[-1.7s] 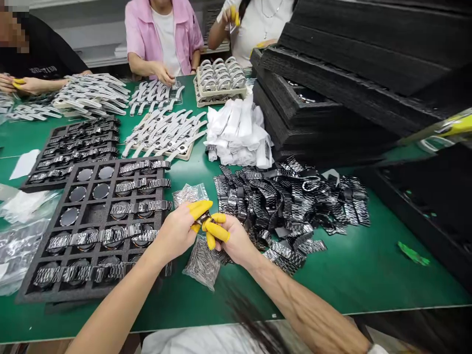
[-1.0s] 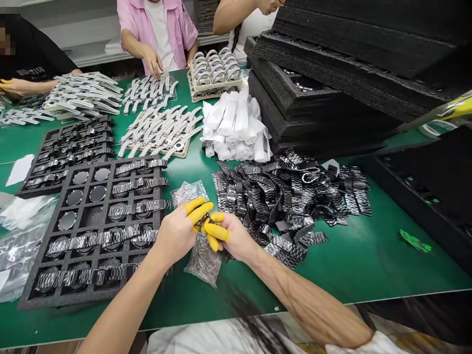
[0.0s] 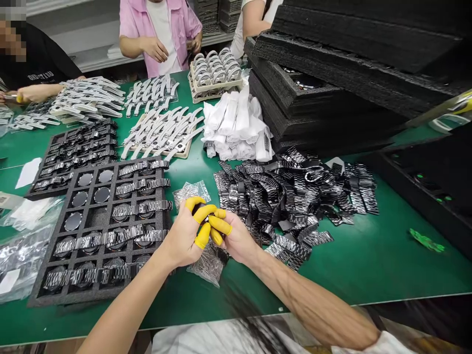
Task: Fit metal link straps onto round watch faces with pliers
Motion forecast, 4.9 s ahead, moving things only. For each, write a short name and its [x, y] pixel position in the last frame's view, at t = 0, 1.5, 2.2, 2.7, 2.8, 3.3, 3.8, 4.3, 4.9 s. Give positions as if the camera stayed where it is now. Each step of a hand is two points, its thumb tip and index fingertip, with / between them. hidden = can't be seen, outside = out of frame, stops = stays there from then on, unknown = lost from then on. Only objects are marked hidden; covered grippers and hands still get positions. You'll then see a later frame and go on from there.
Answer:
round black watch face: [201, 214] [201, 215] [201, 222] [173, 206] [180, 207] [188, 211] [200, 217] [199, 220] [187, 210]
black metal link strap: [220, 246] [218, 244] [215, 221] [180, 224] [184, 224] [195, 204] [207, 205] [209, 211] [200, 232]
left hand: [208, 224]/[218, 209] [207, 225]/[215, 209] [212, 227]/[213, 210] [194, 208]/[191, 198] [200, 212]/[192, 198] [199, 215]/[198, 195] [197, 223]/[204, 200] [200, 226]/[210, 203] [200, 214]/[203, 202]
right hand: [208, 216]/[212, 225] [213, 214]/[209, 221] [217, 209]/[216, 205] [212, 236]/[215, 241] [212, 238]/[214, 240] [216, 233]/[217, 238] [222, 212]/[220, 217] [217, 214]/[217, 217] [230, 209]/[223, 214]

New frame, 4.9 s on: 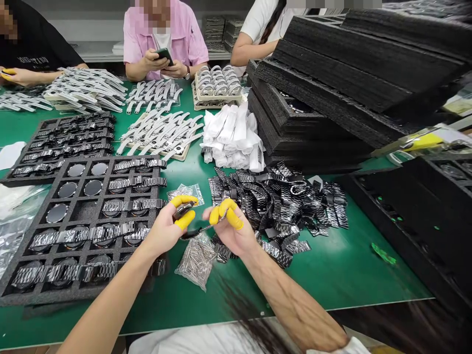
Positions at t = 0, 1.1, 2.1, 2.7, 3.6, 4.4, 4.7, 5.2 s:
round black watch face: [183, 209] [194, 213] [187, 213] [140, 203] [74, 215] [86, 212] stops
black metal link strap: [195, 232] [205, 224] [202, 211] [156, 200] [90, 211] [95, 210] stops
black metal link strap: hidden hidden hidden [262, 184] hidden [224, 226] [186, 192] [187, 199]
left hand: [195, 214]/[199, 202] [191, 224]/[208, 206] [189, 205]/[185, 193] [146, 201]/[152, 190] [81, 217]/[87, 203] [240, 242]/[235, 240] [190, 178]/[202, 182] [192, 182]/[194, 191]
right hand: [226, 211]/[218, 216] [206, 217]/[204, 227] [202, 215]/[202, 211] [253, 187]/[258, 179] unknown

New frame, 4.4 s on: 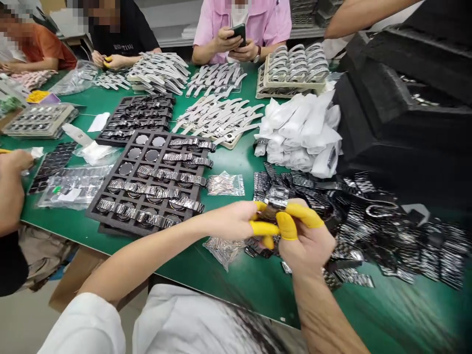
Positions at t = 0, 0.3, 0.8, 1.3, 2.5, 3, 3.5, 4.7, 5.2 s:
round black watch face: [151, 155] [151, 155] [151, 155] [151, 155] [151, 155] [151, 155] [151, 151] [254, 190] [255, 190]
black metal link strap: [270, 212] [238, 170] [235, 178] [235, 176] [252, 201] [303, 208] [305, 203] [277, 193] [278, 193]
left hand: [287, 231]/[280, 229] [247, 156]/[258, 163] [244, 163]/[244, 172] [242, 167]/[247, 171] [267, 199]/[266, 207] [211, 170]/[212, 167] [153, 158]/[153, 154] [244, 193]/[275, 187] [240, 193]/[272, 187]
right hand: [281, 213]/[276, 210] [231, 232]/[232, 232] [232, 232]/[234, 232] [239, 216]/[233, 218] [265, 199]/[269, 203] [331, 190]/[309, 198] [317, 186]/[298, 199] [260, 195]/[254, 208] [262, 195]/[254, 207]

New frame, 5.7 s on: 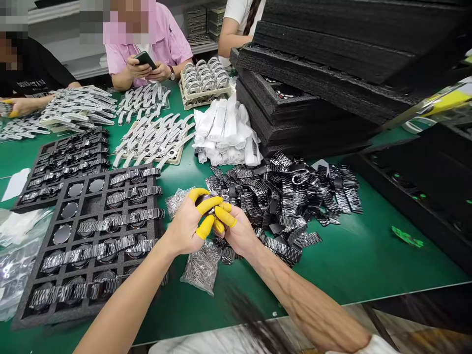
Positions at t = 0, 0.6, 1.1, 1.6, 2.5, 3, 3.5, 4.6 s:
round black watch face: [204, 206] [204, 209] [164, 189] [185, 201] [201, 210] [202, 210] [201, 216] [205, 209]
black metal link strap: [221, 228] [219, 230] [189, 208] [206, 196] [212, 204] [213, 203] [214, 218] [215, 212]
left hand: [211, 217]/[223, 200] [213, 217]/[225, 204] [174, 183]/[168, 177] [203, 194]/[194, 193] [205, 214]/[209, 195] [205, 215]/[211, 195] [220, 224]/[222, 212] [194, 217]/[214, 198]
right hand: [215, 207]/[217, 220] [215, 208]/[217, 220] [201, 229]/[198, 226] [216, 214]/[213, 203] [225, 207]/[225, 210] [221, 205]/[223, 208] [219, 212]/[218, 202] [208, 215]/[207, 224]

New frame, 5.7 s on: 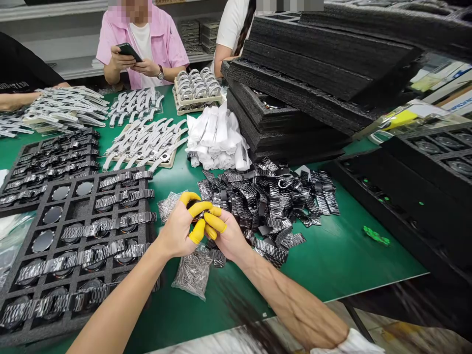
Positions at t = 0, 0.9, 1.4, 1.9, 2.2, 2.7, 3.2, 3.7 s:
black metal link strap: [208, 224] [207, 215] [210, 217] [208, 218] [207, 224] [207, 226] [208, 221] [204, 208]
left hand: [203, 221]/[215, 207] [199, 211]/[211, 198] [199, 219]/[213, 204] [201, 217]/[213, 203] [204, 222]/[214, 204] [205, 220]/[213, 207] [202, 218]/[203, 207] [192, 217]/[196, 193]
right hand: [204, 214]/[205, 221] [214, 214]/[205, 222] [205, 216]/[204, 226] [210, 211]/[207, 223] [205, 213]/[206, 223] [206, 214]/[208, 224] [187, 234]/[192, 204] [222, 218]/[210, 212]

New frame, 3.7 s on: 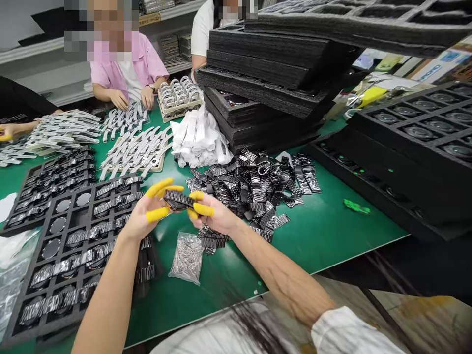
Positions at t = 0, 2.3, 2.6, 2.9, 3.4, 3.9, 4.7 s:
round black watch face: [176, 204] [82, 221] stops
black metal link strap: [183, 200] [92, 215] stops
black metal link strap: hidden [197, 218] [173, 251] [174, 269] [184, 315] [171, 305] [164, 296]
right hand: [196, 205]/[190, 203] [188, 228]/[200, 223] [172, 268]/[187, 257] [179, 242]/[181, 246] [193, 238]/[195, 244] [196, 241]/[197, 244] [170, 273]/[165, 277]

